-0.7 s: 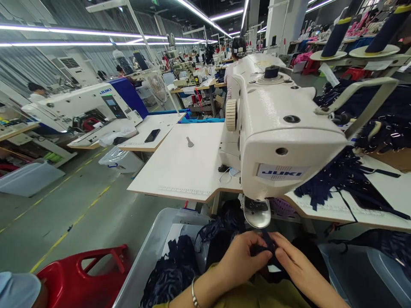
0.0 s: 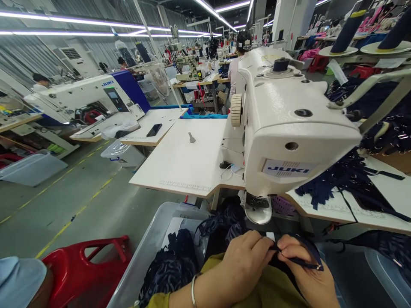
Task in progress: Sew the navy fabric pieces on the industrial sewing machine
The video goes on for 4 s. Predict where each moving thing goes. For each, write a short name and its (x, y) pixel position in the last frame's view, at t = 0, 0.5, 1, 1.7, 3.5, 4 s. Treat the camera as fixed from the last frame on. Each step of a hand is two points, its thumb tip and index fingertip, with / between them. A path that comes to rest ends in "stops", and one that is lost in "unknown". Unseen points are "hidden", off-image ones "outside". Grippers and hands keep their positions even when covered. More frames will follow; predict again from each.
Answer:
navy lace garment piece with strap: (277, 255) (278, 254) (268, 233) (260, 214) (261, 209) (259, 208)
left hand: (272, 253)/(274, 247) (273, 251)/(275, 250) (272, 237)/(267, 227) (258, 233)/(267, 222) (264, 221)/(262, 204) (265, 221)/(262, 205)
right hand: (281, 254)/(282, 260) (281, 254)/(282, 258) (272, 224)/(271, 223) (267, 201)/(266, 199) (267, 191)/(262, 195) (267, 194)/(263, 197)

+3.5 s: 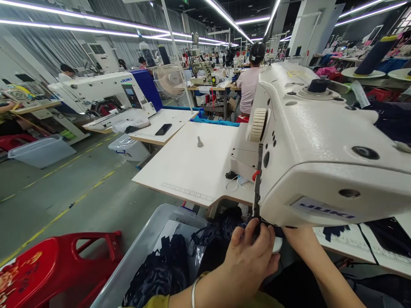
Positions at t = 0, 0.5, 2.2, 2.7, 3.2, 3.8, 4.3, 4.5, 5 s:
navy lace garment piece: (389, 288) (389, 288) outside outside (289, 288) (304, 298) (279, 256) (283, 260) (283, 261)
right hand: (278, 213)/(270, 216) (277, 216)/(272, 218) outside (322, 289)/(328, 302) (271, 289)/(275, 293) (282, 278)/(277, 264) (280, 240)/(289, 252) (277, 231)/(284, 237) (286, 234)/(284, 228)

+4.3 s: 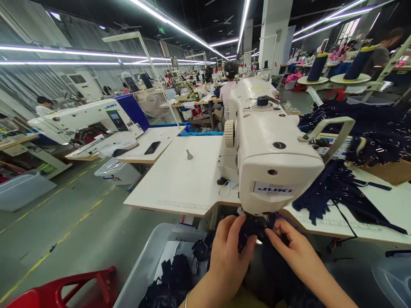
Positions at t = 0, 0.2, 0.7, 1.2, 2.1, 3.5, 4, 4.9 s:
navy lace garment piece: (260, 240) (266, 245) (269, 247) (271, 248) (272, 248) (270, 249) (271, 249) (265, 250)
left hand: (251, 237)/(247, 220) (261, 247)/(260, 235) (255, 249)/(262, 232) (258, 246)/(258, 226) (258, 246)/(258, 226) (261, 244)/(261, 228) (261, 244)/(260, 227) (262, 248)/(255, 227)
right hand: (267, 230)/(277, 240) (265, 223)/(272, 228) (273, 224)/(272, 220) (267, 218)/(264, 224) (267, 219)/(265, 225) (267, 218)/(261, 222) (267, 219)/(262, 226) (265, 220)/(261, 219)

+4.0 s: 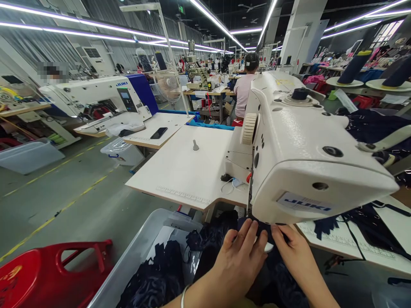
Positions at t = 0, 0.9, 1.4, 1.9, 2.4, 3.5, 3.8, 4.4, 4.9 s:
navy lace garment piece: (275, 260) (269, 259) (271, 257) (250, 246) (270, 256) (277, 252) (274, 250) (272, 255) (274, 255)
left hand: (264, 252)/(265, 234) (263, 256)/(259, 233) (262, 254)/(264, 234) (203, 220)/(212, 218) (255, 257)/(268, 241) (249, 246)/(265, 231) (255, 250)/(267, 232) (246, 249)/(261, 242) (271, 280)/(270, 233)
right hand: (273, 227)/(266, 233) (270, 226)/(264, 224) (278, 243)/(276, 239) (288, 245)/(283, 244) (273, 225)/(273, 227) (294, 215)/(291, 221) (330, 209)/(331, 212) (329, 211)/(334, 217) (339, 233)/(332, 235)

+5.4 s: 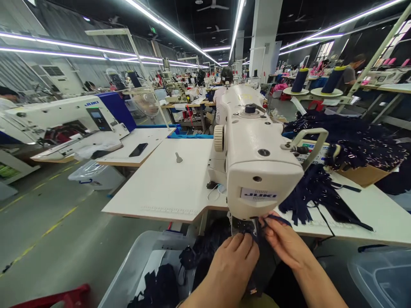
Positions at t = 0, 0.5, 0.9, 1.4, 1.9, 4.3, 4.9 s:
navy lace garment piece: (257, 255) (255, 255) (256, 251) (255, 247) (256, 247) (252, 236) (256, 237)
narrow navy strap: (275, 219) (283, 222) (274, 220) (273, 219) (274, 219) hidden hidden
left hand: (253, 254)/(256, 243) (242, 259)/(250, 249) (248, 259)/(256, 246) (246, 263)/(254, 246) (247, 258)/(255, 243) (260, 249)/(252, 230) (263, 247)/(254, 228)
right hand: (265, 218)/(264, 216) (263, 220)/(268, 223) (253, 221)/(257, 225) (252, 221)/(258, 231) (252, 222)/(254, 229) unknown

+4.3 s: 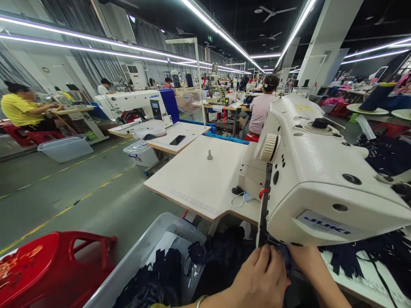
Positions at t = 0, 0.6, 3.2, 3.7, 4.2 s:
navy lace garment piece: (281, 261) (286, 264) outside outside outside
narrow navy strap: hidden hidden (326, 284) (293, 291) (287, 293)
left hand: (289, 279)/(282, 254) (295, 280)/(286, 253) (274, 267)/(266, 260) (275, 283)/(280, 285) (275, 285)/(284, 296)

